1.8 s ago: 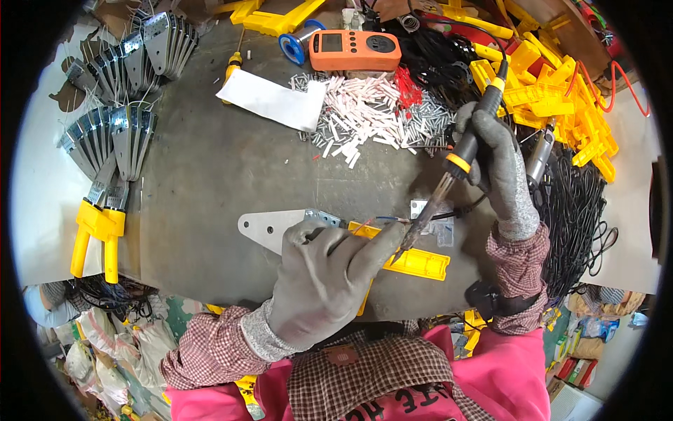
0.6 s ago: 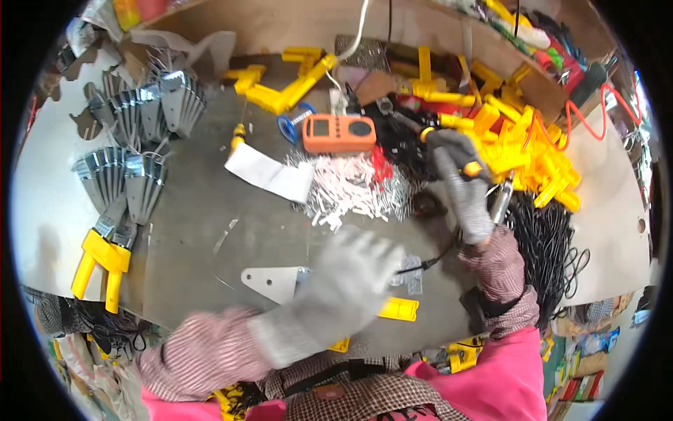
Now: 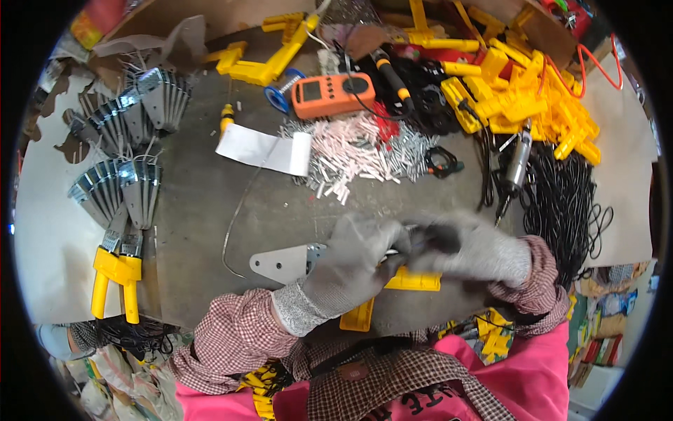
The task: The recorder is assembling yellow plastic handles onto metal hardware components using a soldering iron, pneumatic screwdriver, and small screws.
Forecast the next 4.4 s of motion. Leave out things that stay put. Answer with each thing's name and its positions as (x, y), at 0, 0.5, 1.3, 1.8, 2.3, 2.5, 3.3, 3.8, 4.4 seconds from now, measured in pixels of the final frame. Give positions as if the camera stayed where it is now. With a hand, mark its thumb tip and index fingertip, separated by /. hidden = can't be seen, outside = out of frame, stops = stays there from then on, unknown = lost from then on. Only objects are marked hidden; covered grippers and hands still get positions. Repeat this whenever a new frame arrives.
yellow handle assembly with metal plate: (357, 276) (364, 279) (360, 279) (333, 251) (341, 252) (342, 252) (349, 248) (343, 250) (341, 249)
green and orange screwdriver: (450, 168) (450, 168) (450, 168) (450, 168) (444, 157) (477, 188) (367, 248) (365, 254) (420, 178)
left hand: (389, 268)/(394, 256) (355, 279)/(365, 265) (358, 281)/(369, 271) (331, 284)/(335, 261) (352, 295)/(351, 264) (365, 295)/(356, 261) (365, 295)/(357, 264) (361, 288)/(353, 258) (350, 303)/(355, 266)
right hand: (413, 261)/(400, 242) (397, 255)/(398, 261) (381, 248)/(378, 236) (452, 175)/(439, 156) (455, 164)/(452, 154) (484, 206)/(482, 190) (380, 269)/(358, 233) (375, 273)/(352, 238) (437, 196)/(439, 162)

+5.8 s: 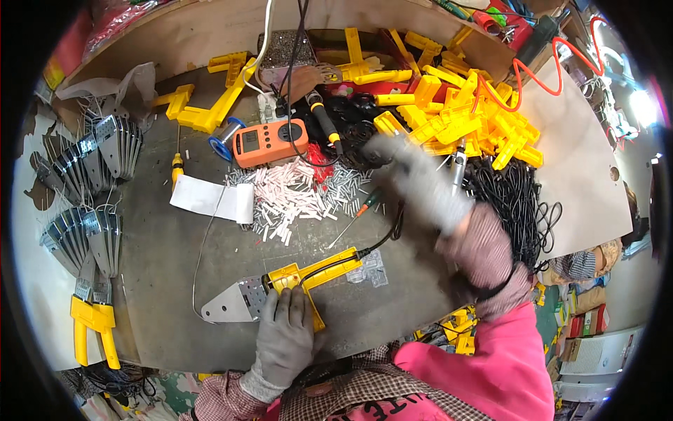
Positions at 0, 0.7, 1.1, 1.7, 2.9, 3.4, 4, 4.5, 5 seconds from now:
yellow handle assembly with metal plate: (286, 284) (301, 275) (293, 284) (297, 278) (303, 277) (299, 277) (299, 277) (299, 277) (307, 291)
yellow plastic handle cover: (390, 126) (489, 182) (322, 292) (316, 288) (306, 300) (302, 298) (302, 298) (302, 298) (318, 320)
left hand: (324, 331)/(306, 297) (340, 328)/(312, 291) (337, 331)/(320, 302) (333, 314)/(321, 267) (267, 286)/(265, 255) (288, 334)/(300, 318) (248, 212)/(240, 207) (242, 244)/(246, 235) (350, 265)/(353, 253)
right hand: (400, 177)/(386, 152) (448, 169)/(443, 162) (342, 280)/(336, 249) (334, 241)/(336, 236) (320, 268)/(317, 259) (336, 314)/(326, 302) (268, 194)/(264, 184) (323, 210)/(323, 201) (365, 275)/(361, 263)

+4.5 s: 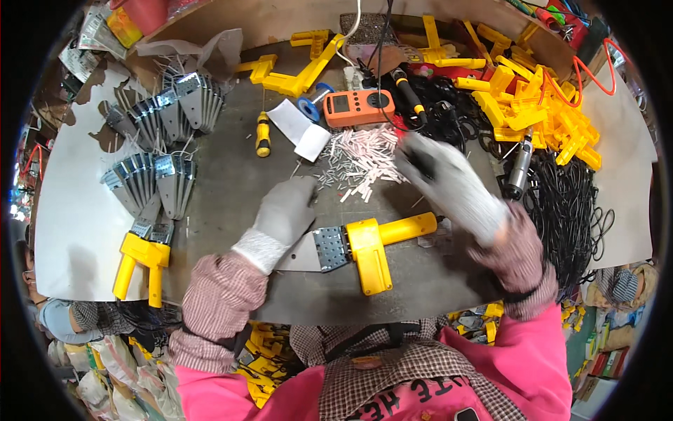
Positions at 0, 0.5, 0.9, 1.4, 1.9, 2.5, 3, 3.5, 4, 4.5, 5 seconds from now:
yellow handle assembly with metal plate: (364, 239) (371, 253) (362, 245) (365, 241) (372, 241) (372, 248) (374, 244) (372, 247) (372, 241) (379, 240) (378, 240)
yellow plastic handle cover: (369, 253) (380, 278) (381, 282) (373, 254) (380, 253) (377, 279) (381, 281) (382, 287) stops
silver pneumatic screwdriver: (519, 167) (519, 167) (519, 167) (519, 167) (519, 167) (542, 192) (519, 188) (503, 201) (494, 182) (504, 191) (509, 212)
left hand: (314, 201)/(319, 193) (416, 231)/(419, 220) (420, 242)/(426, 220) (321, 188)/(325, 177) (362, 226)/(372, 219) (414, 243)/(420, 218) (426, 240)/(428, 214) (423, 245)/(423, 221) (425, 240)/(418, 222) (424, 243)/(413, 227) (425, 240)/(416, 220)
right hand: (398, 173)/(398, 165) (428, 243)/(427, 230) (429, 245)/(428, 233) (424, 241)/(425, 227) (432, 240)/(433, 225) (538, 186)/(539, 184) (524, 199)/(516, 156) (515, 239)/(494, 188) (506, 201)/(500, 191) (504, 199)/(489, 163) (503, 243)/(493, 216)

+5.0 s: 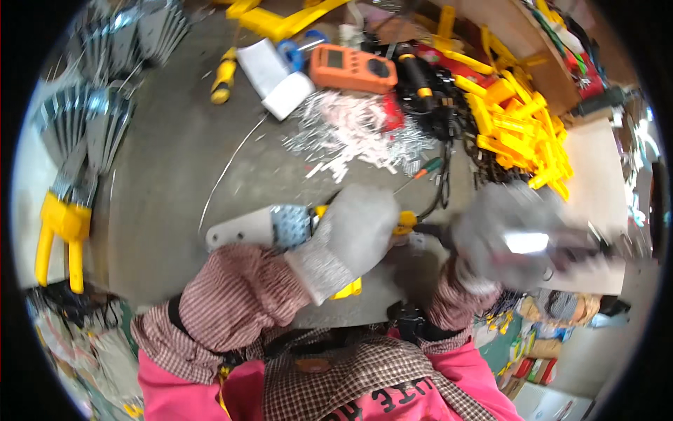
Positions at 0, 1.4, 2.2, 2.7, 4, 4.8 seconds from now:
yellow handle assembly with metal plate: (334, 228) (334, 245) (340, 275) (354, 254) (323, 254) (336, 246)
yellow plastic handle cover: (348, 286) (341, 272) (345, 296) (351, 208) (319, 256) (335, 257)
silver pneumatic screwdriver: (526, 242) (442, 226) (475, 230) (482, 231) stops
left hand: (387, 235)/(381, 212) (338, 247)/(344, 211) (383, 257)/(373, 237) (390, 243)/(379, 246) (353, 231)/(351, 231) (340, 267)/(353, 231)
right hand: (520, 275)/(510, 242) (357, 245)/(357, 203) (457, 113)/(472, 94) (444, 153)/(444, 145) (364, 277)/(357, 260) (361, 274)/(360, 257)

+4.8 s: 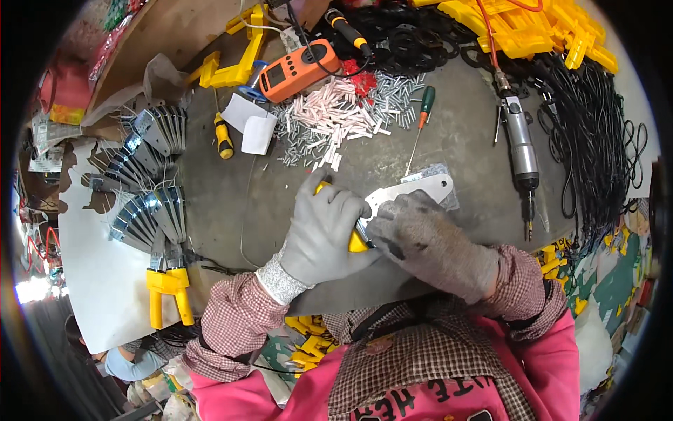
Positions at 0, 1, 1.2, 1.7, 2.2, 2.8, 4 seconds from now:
yellow handle assembly with metal plate: (352, 229) (354, 224) (352, 227) (352, 227) (348, 224) (348, 229) (337, 248)
yellow plastic handle cover: (354, 240) (357, 235) (355, 238) (356, 241) (348, 228) (351, 235) (326, 235)
silver pneumatic screwdriver: (520, 144) (475, 169) (473, 174) (463, 177) (468, 159) (463, 161) (465, 148)
left hand: (373, 246)/(362, 210) (372, 234)/(362, 210) (367, 235)/(362, 213) (377, 240)/(362, 212) (361, 221)/(359, 210) (357, 221)/(357, 210) (324, 277)/(300, 246)
right hand: (385, 249)/(375, 234) (476, 157)/(469, 133) (476, 161)/(461, 138) (462, 173)/(454, 151) (474, 147)/(458, 121) (467, 178)/(471, 123) (489, 149)/(456, 101)

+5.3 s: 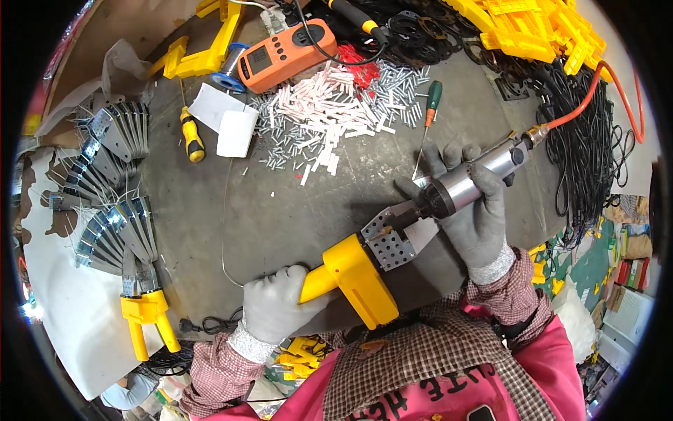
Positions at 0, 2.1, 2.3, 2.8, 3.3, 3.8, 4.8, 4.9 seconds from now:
yellow handle assembly with metal plate: (350, 263) (398, 274) (338, 264) (281, 269) stops
yellow plastic handle cover: (360, 280) hidden (345, 277) (265, 263) stops
silver pneumatic screwdriver: (471, 179) (543, 127) stops
white sticker sheet: (224, 120) (224, 120) (224, 120) (213, 127) (196, 163) (172, 235) (159, 224) (147, 250)
left hand: (320, 294)/(301, 280) (358, 259)/(347, 229) (274, 238)/(284, 218) (217, 132)/(212, 124) (201, 170)/(180, 158) (164, 229)/(170, 215) (182, 248)/(156, 232) (262, 303)/(237, 277)
right hand: (477, 170)/(460, 141) (190, 249)/(184, 241) (109, 264)/(92, 252) (308, 32)/(307, 24) (256, 54)/(240, 48) (172, 215)/(153, 173) (221, 202)/(221, 184) (263, 212)/(258, 197)

